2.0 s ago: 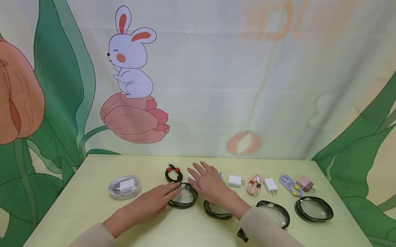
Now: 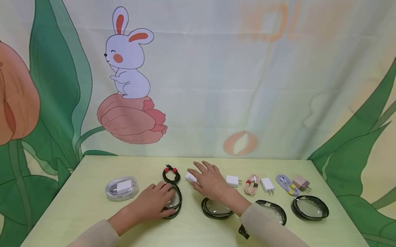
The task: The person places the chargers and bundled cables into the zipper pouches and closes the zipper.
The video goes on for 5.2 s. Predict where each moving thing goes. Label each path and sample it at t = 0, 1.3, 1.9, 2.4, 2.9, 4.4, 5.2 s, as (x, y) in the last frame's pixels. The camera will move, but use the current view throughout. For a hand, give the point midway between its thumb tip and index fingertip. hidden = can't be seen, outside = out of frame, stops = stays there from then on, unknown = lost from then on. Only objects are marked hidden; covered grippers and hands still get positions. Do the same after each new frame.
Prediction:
black-rimmed clear zipper pouch: (168, 200) (162, 197) (160, 197) (160, 197) (162, 195) stops
black coiled cable with red ties: (171, 175) (171, 175) (168, 174) (166, 174) (165, 173) (172, 190) hidden
left hand: (174, 193) (167, 184) (166, 185) (165, 185) (167, 183) (164, 182) (163, 184)
right hand: (186, 170) (173, 171) (168, 173) (169, 171) (169, 171) (172, 185) (165, 186)

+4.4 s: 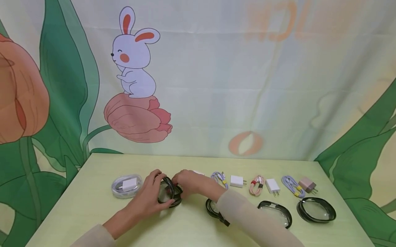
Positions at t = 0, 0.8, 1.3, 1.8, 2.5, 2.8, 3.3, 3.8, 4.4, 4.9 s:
white charger: (198, 172) (198, 172) (198, 172) (198, 172) (198, 172) (195, 175) (196, 176) (192, 175) (182, 180) (176, 183)
right hand: (177, 184) (170, 185) (168, 184) (170, 182) (192, 171) (192, 172) (192, 172) (189, 170) (179, 175) (174, 178)

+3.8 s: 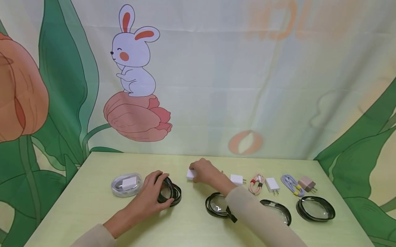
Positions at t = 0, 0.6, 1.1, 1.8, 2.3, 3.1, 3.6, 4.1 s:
white charger: (192, 174) (181, 179) (176, 182) (170, 184) (165, 188) (171, 192) (169, 193) hidden
right hand: (189, 169) (179, 174) (173, 177) (168, 180) (169, 179) (178, 169) (178, 174) (180, 193)

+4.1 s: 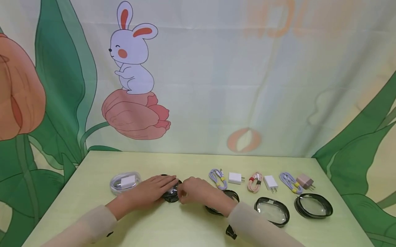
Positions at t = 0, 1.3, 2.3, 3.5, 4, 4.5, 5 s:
right hand: (179, 191) (183, 180) (182, 178) (178, 181) (182, 175) (179, 181) (185, 178)

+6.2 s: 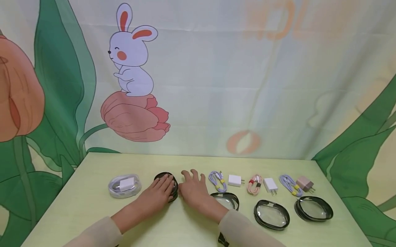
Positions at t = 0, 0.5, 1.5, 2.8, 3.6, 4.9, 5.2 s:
white charger: hidden (170, 186) (169, 180) hidden (160, 182) stops
black-rimmed clear zipper pouch: (225, 202) (225, 202) (225, 202) (225, 202) (222, 205) (205, 200) (204, 199)
left hand: (171, 183) (170, 180) (168, 182) (173, 182) (207, 197) (207, 187) (206, 187)
right hand: (178, 185) (176, 187) (172, 188) (216, 181) (228, 182) (217, 178) (216, 176)

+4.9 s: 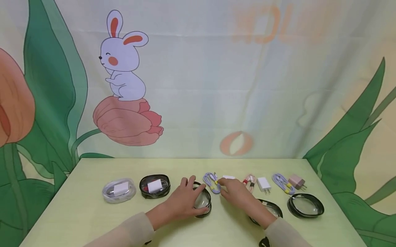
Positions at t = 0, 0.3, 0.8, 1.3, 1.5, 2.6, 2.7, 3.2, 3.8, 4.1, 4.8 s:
light blue cable with yellow ties: (212, 183) (211, 182) (206, 180) (205, 180) (200, 187) (200, 194) (200, 194) (200, 195) (203, 202) stops
left hand: (202, 189) (201, 188) (199, 186) (196, 182) (196, 182) (192, 185) stops
right hand: (212, 179) (210, 177) (204, 178) (201, 174) (199, 181) (196, 187) (196, 187) (196, 189) (220, 171) stops

